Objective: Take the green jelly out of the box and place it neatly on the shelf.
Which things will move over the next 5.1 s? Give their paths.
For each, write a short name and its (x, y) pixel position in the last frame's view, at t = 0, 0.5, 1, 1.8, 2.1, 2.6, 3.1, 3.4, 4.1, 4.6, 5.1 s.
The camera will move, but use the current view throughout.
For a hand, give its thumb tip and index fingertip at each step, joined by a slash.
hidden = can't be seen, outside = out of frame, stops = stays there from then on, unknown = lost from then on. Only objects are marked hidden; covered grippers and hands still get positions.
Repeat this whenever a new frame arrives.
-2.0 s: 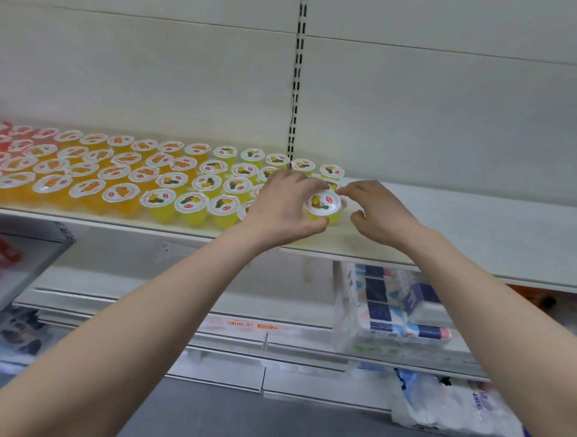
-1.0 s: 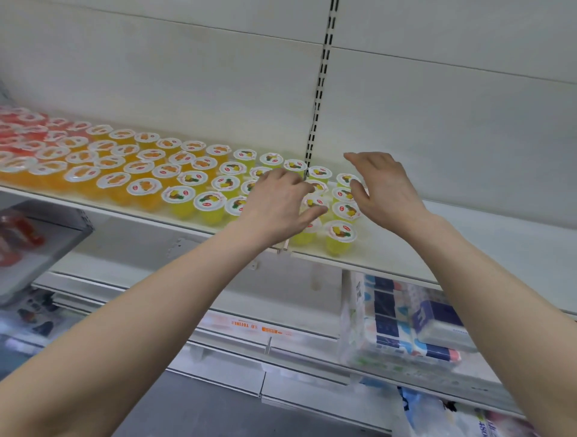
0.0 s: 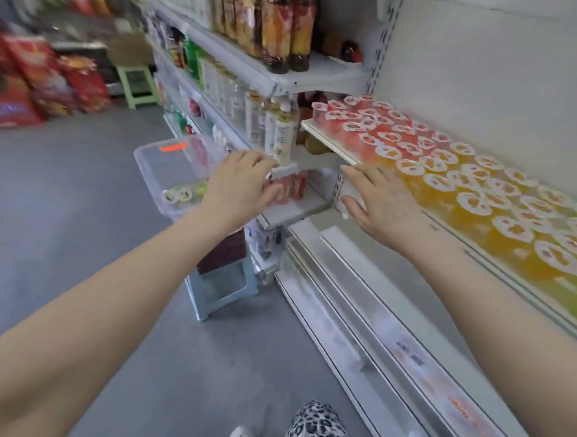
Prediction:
green jelly cup: hidden hidden (223, 213) (205, 163) (206, 164) (209, 165) (214, 157) (233, 162) (474, 184) outside outside
green jelly cup: hidden (195, 240) (195, 240) hidden hidden (203, 220) (192, 187) (201, 190) (384, 190) outside outside
left hand: (279, 185)/(270, 168) (169, 199)/(167, 187) (175, 202)/(174, 193) (194, 208)/(200, 207) (197, 226)/(199, 228) (193, 215)/(200, 208) (197, 190)/(185, 172) (212, 199)/(197, 181) (399, 214)/(386, 177) outside outside
right hand: (346, 195)/(348, 172) (229, 187)/(227, 177) (228, 216)/(222, 219) (212, 172)/(205, 165) (212, 172)/(207, 166) (212, 175)/(206, 165) (214, 170)/(213, 155) (232, 173)/(234, 159) (447, 189)/(471, 176) outside outside

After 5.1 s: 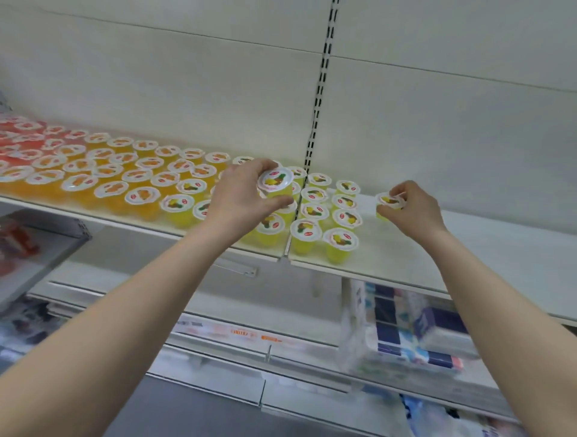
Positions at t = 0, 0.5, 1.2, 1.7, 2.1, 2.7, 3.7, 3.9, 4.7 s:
green jelly cup: (389, 205) (375, 196) stops
green jelly cup: (276, 183) (297, 172) (383, 207) (381, 210) (374, 214) stops
left hand: (294, 198)/(275, 167) (315, 184)/(295, 159) (386, 218)/(381, 194) (388, 221)/(379, 195) (331, 182)/(326, 161) (28, 201)/(28, 175) outside outside outside
right hand: (379, 207)/(392, 195) (369, 200)/(377, 190) (424, 199)/(409, 177) (423, 193)/(410, 171) (371, 172)/(365, 150) (130, 194)/(131, 166) outside outside outside

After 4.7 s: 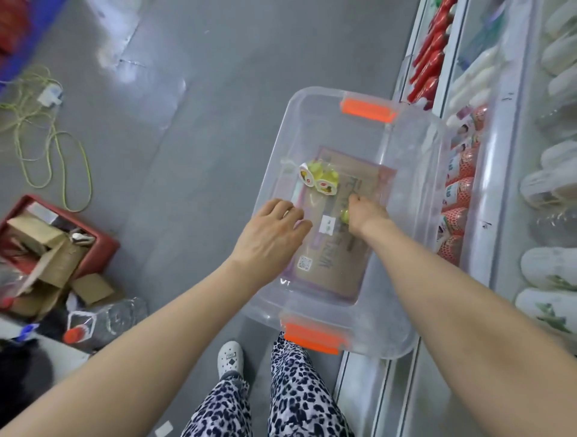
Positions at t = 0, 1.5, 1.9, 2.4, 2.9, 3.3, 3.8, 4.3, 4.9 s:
green jelly cup: (345, 216) (373, 209) (393, 332) outside hidden hidden hidden hidden hidden
green jelly cup: (327, 182) (313, 229) (294, 284) outside hidden hidden hidden hidden hidden
left hand: (288, 236)/(299, 228) (320, 240)/(312, 208) (290, 314)/(295, 273) outside unknown
right hand: (354, 220)/(356, 199) (374, 224)/(382, 192) (368, 334)/(414, 304) outside unknown

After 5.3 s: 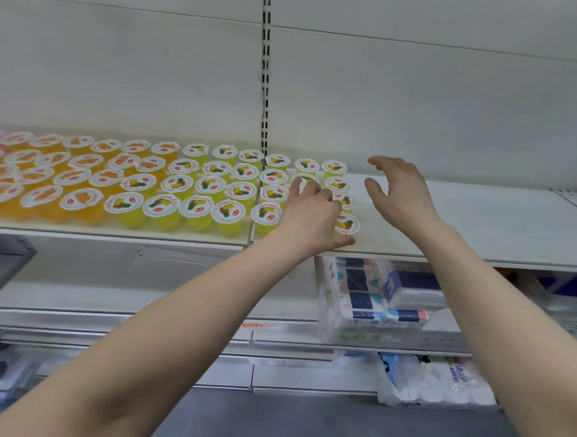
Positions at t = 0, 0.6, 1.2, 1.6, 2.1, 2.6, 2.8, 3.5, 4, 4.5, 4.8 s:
left hand: (354, 237)/(333, 210) (171, 184)/(160, 162) outside outside outside outside outside outside outside outside outside
right hand: (370, 180)/(372, 161) (242, 174)/(247, 151) outside outside outside outside outside outside outside outside outside

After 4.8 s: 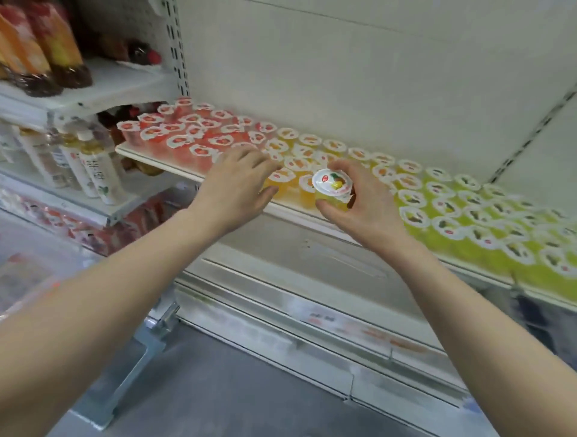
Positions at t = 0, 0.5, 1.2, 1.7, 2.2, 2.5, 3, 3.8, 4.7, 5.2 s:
green jelly cup: (332, 187) (512, 204) outside outside outside stops
left hand: (275, 188)/(272, 168) (460, 200)/(450, 179) outside outside outside outside outside/(568, 214) (570, 217)/(556, 199) outside/(573, 221) outside
right hand: (320, 203)/(329, 168) (496, 218)/(512, 186) outside outside outside outside outside outside outside outside

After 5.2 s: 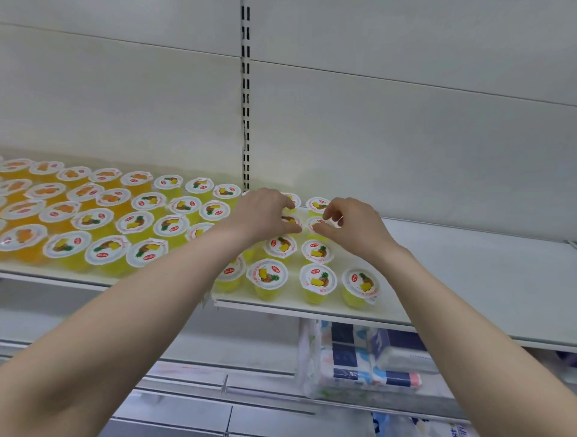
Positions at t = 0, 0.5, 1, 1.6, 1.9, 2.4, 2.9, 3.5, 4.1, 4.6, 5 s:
left hand: (301, 225)/(292, 204) (297, 250)/(291, 228) (295, 245)/(286, 229) (283, 294)/(287, 256) (279, 297)/(281, 253) (244, 294)/(249, 236) (187, 290)/(195, 243) (183, 281)/(189, 248) (203, 214)/(202, 198) (219, 212)/(218, 196) (174, 197)/(179, 185)
right hand: (313, 224)/(325, 220) (305, 250)/(322, 242) (306, 294)/(316, 270) (314, 298)/(321, 274) (346, 306)/(346, 269) (332, 313)/(335, 244) (216, 288)/(229, 257) (215, 290)/(235, 266) (236, 217)/(250, 210) (235, 216)/(249, 212) (215, 210)/(225, 201)

